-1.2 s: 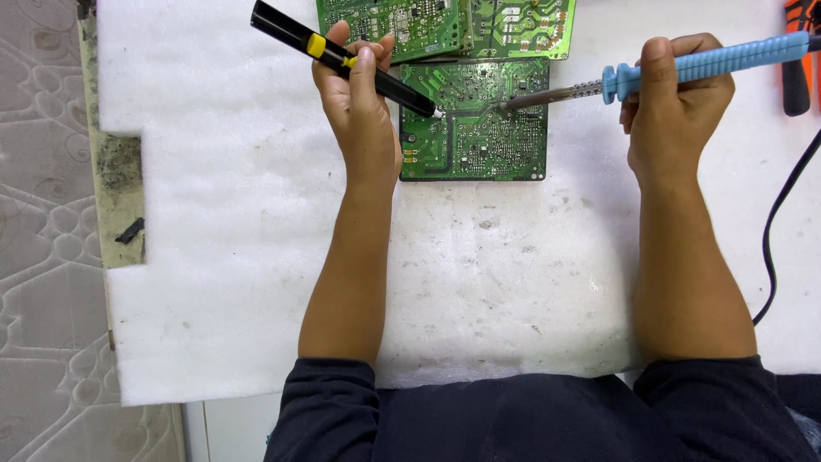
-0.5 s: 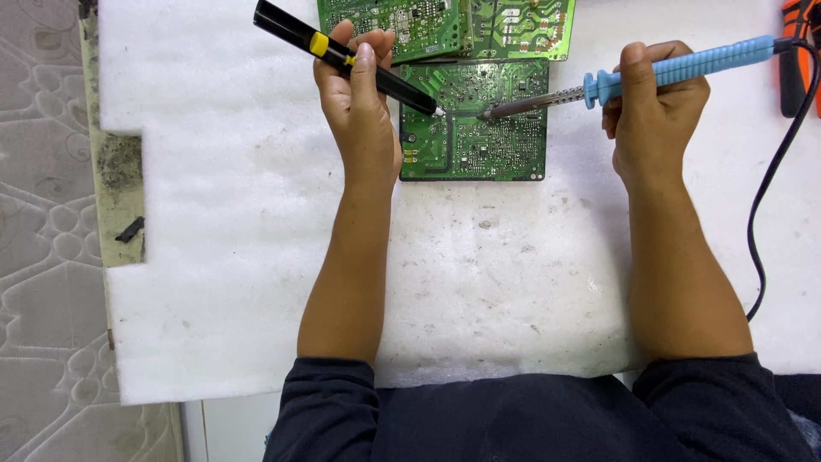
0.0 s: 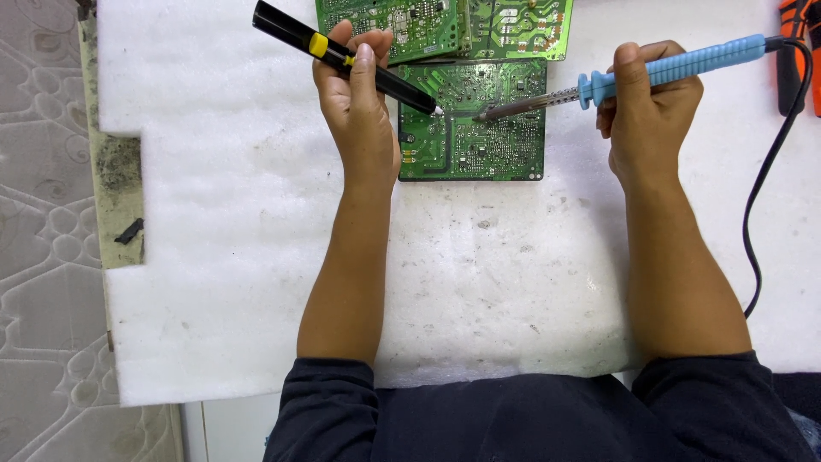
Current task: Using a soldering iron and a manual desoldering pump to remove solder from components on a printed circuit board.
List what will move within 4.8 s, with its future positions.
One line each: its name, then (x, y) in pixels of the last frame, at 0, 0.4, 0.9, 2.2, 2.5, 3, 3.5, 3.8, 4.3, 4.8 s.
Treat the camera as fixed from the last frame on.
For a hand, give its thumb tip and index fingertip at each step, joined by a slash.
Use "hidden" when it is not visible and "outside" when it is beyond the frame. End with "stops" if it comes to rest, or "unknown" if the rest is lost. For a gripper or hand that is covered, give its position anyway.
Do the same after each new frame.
blue-handled soldering iron: (625, 82) (634, 80) (635, 81) (639, 71) (634, 68) (623, 73) (620, 76) (625, 73) (650, 62) (649, 61)
right hand: (625, 43)/(626, 70) (634, 39)/(635, 69) (634, 39)/(633, 70) (644, 32)/(640, 62) (643, 31)/(633, 63) (626, 38)/(621, 65) (622, 39)/(615, 66) (630, 35)/(624, 64) (666, 24)/(652, 57) (665, 23)/(651, 57)

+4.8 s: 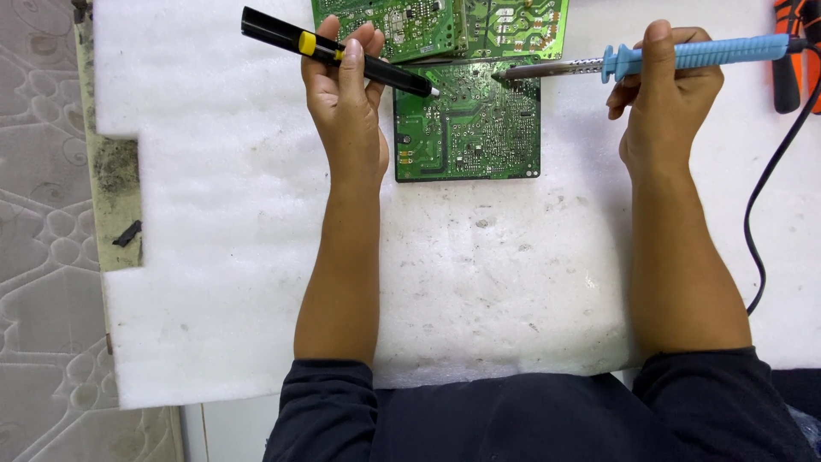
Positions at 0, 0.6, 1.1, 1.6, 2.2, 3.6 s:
blue-handled soldering iron: (645, 59) (635, 61) (629, 55) (591, 64) (618, 63) (627, 64)
black and yellow desoldering pump: (337, 55) (335, 53) (323, 65) (359, 70) (318, 70) (327, 70)
left hand: (352, 49)/(334, 25) (349, 45)/(334, 24) (327, 46)/(323, 28) (367, 56)/(372, 43) (324, 50)/(321, 33) (352, 55)/(338, 37)
right hand: (661, 21)/(647, 54) (653, 23)/(633, 54) (682, 18)/(638, 51) (646, 45)/(595, 56) (660, 27)/(613, 60) (662, 28)/(622, 56)

